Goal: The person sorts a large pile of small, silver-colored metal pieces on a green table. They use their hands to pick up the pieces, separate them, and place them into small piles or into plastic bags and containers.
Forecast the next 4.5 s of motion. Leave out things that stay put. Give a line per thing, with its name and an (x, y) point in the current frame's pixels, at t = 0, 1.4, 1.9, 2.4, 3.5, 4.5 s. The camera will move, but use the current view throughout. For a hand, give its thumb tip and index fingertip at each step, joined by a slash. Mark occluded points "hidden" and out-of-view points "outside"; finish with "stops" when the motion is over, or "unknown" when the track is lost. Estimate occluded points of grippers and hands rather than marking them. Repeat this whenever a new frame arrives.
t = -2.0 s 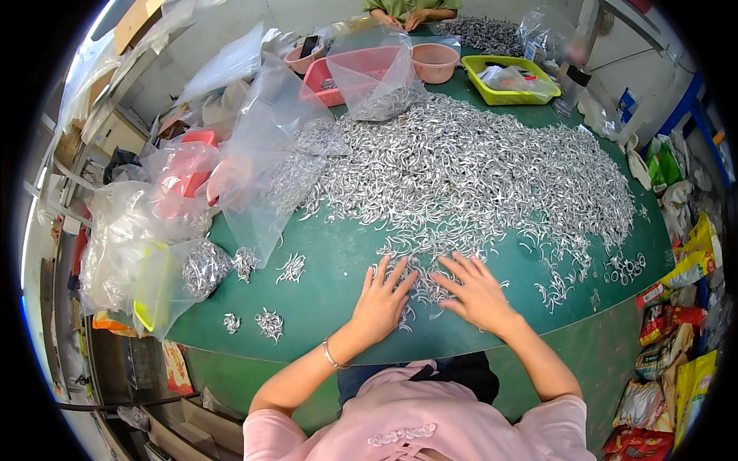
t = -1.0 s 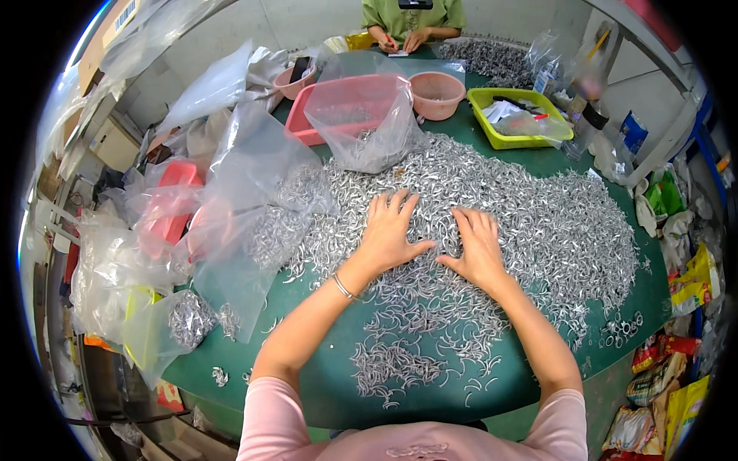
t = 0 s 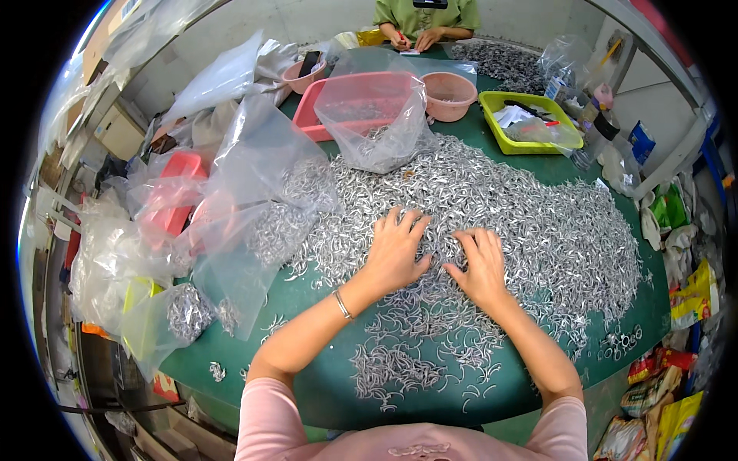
left hand: (426, 258)/(429, 216) (411, 296)/(424, 274) (416, 276)/(419, 244) (396, 286)/(413, 268) (390, 336)/(402, 315) (400, 369)/(409, 352)
right hand: (448, 268)/(456, 234) (436, 309)/(437, 278) (433, 310)/(432, 275) (438, 326)/(429, 312) (450, 282)/(454, 283) (391, 292)/(397, 285)

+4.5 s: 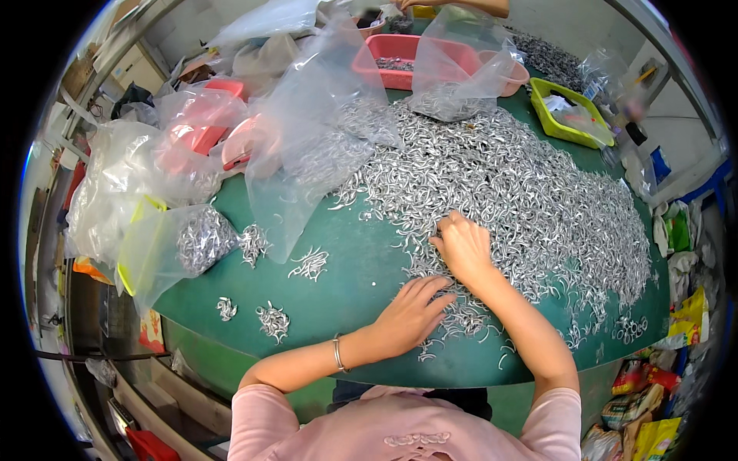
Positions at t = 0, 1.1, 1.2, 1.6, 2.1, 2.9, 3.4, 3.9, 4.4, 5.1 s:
few small silver metal pieces: hidden (480, 227) (482, 229) (476, 240) (473, 243) (468, 248) (465, 251) (512, 233) (523, 243) (475, 267)
left hand: (440, 317)/(453, 297) (435, 309)/(445, 292) (434, 309)/(444, 292) (434, 308)/(444, 293) (434, 308)/(444, 291) (433, 306)/(443, 291) stops
right hand: (435, 237)/(442, 231) (490, 222)/(476, 220) (489, 222)/(474, 220) (480, 232)/(471, 223) (471, 245)/(478, 241) (458, 255)/(466, 248) (466, 254)/(468, 250) (515, 220)/(507, 217) (516, 224)/(509, 233) (492, 228)/(506, 212)

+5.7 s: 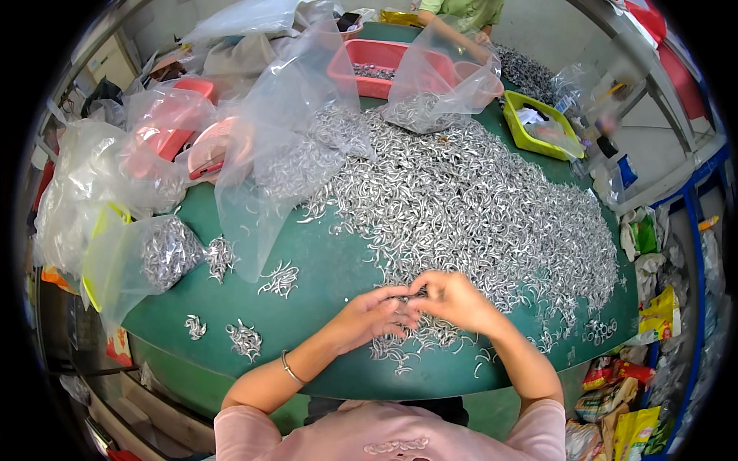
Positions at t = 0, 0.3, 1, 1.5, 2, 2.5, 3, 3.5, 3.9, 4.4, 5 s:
few small silver metal pieces: (407, 300) (398, 309) (332, 302) hidden hidden hidden hidden hidden hidden hidden hidden
small handful of silver metal pieces: hidden hidden (451, 294) (431, 314) (409, 323) (371, 363) (312, 317) (185, 193) (180, 151) hidden hidden
nearly empty clear plastic bag: hidden hidden (177, 114) (177, 114) (177, 114) (177, 114) (177, 114) (177, 114) (177, 114) (213, 104) (205, 99)
left hand: (397, 305)/(412, 296) (397, 308)/(414, 300) (341, 309)/(351, 287) (88, 308)/(89, 299) (136, 360)/(126, 352) (360, 336)/(384, 332) (298, 303)/(309, 285) (169, 189)/(176, 173) (172, 136)/(178, 130) (227, 133)/(222, 128) (252, 106)/(244, 102)
right hand: (418, 291)/(422, 277) (458, 222)/(467, 206) (454, 272)/(439, 273) (431, 298)/(417, 295) (421, 282)/(386, 292) (371, 361)/(365, 354) (408, 341)/(404, 338) (426, 344)/(423, 341) (459, 357)/(462, 348) stops

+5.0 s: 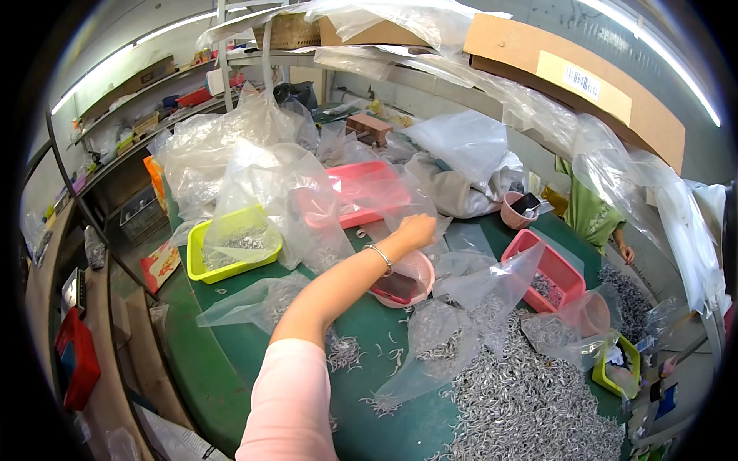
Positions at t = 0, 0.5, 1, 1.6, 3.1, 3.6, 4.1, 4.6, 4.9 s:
left hand: (432, 244)/(426, 234) (441, 243)/(434, 231) (425, 237)/(430, 240) (371, 207)/(367, 207) (457, 291)/(456, 284) (471, 299)/(473, 298) (481, 269)/(478, 272) (479, 255)/(483, 256) (431, 364)/(444, 336)

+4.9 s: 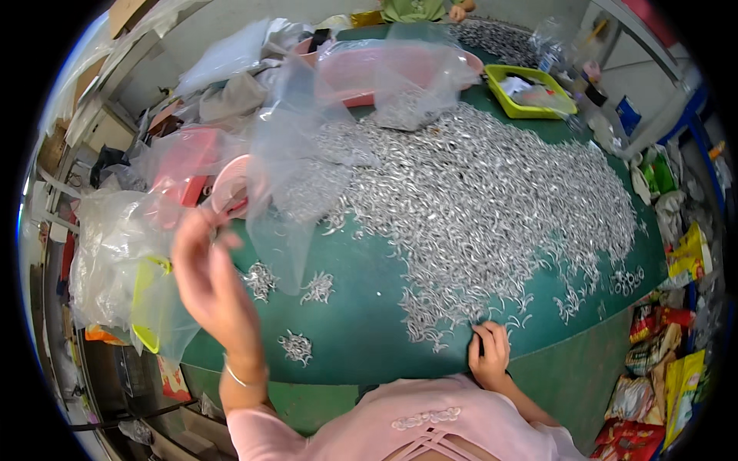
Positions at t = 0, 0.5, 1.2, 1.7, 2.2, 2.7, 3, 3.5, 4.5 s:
cluster of curved silver metal pieces: (432, 313) (432, 294) (449, 297) (440, 300) (428, 304) (425, 308) (429, 313) (417, 315) (397, 298)
left hand: (225, 235)/(217, 204) (431, 342)/(444, 324) (426, 293)/(434, 270) (412, 347)/(430, 330) (405, 340)/(414, 313) (414, 351)/(430, 327) (417, 361)/(435, 341) (396, 350)/(402, 329) (411, 349)/(415, 328)
right hand: (475, 336)/(475, 327) (459, 277)/(467, 250) (468, 286)/(475, 262) (479, 327)/(480, 310) (459, 349)/(451, 325) (449, 342)/(440, 326) (479, 309)/(475, 300) (460, 325)/(455, 309) (436, 329)/(437, 322)

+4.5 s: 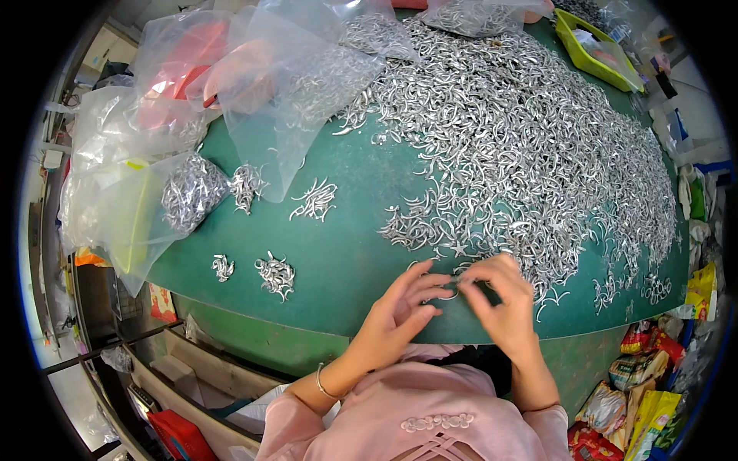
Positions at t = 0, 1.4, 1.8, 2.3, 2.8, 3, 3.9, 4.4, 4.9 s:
silver star-shaped metal piece: (458, 249) (424, 318) (435, 315) hidden hidden hidden hidden hidden hidden
cluster of curved silver metal pieces: (427, 230) (427, 230) (427, 230) (427, 230) (460, 266) (446, 274) (445, 263) (450, 263) (459, 262)
left hand: (432, 302)/(441, 275) (429, 299)/(450, 290) (427, 292)/(450, 284) (424, 302)/(440, 302) (411, 304)/(424, 305) (413, 312)/(416, 304) (384, 254)/(380, 236) (418, 291)/(419, 271) (414, 294)/(417, 280)
right hand: (466, 282)/(471, 273) (501, 249)/(502, 251) (465, 286)/(469, 267) (462, 269)/(465, 246) (478, 269)/(480, 253) (450, 291)/(450, 274) (447, 289)/(444, 263) (462, 282)/(464, 265) (479, 260)/(482, 245)

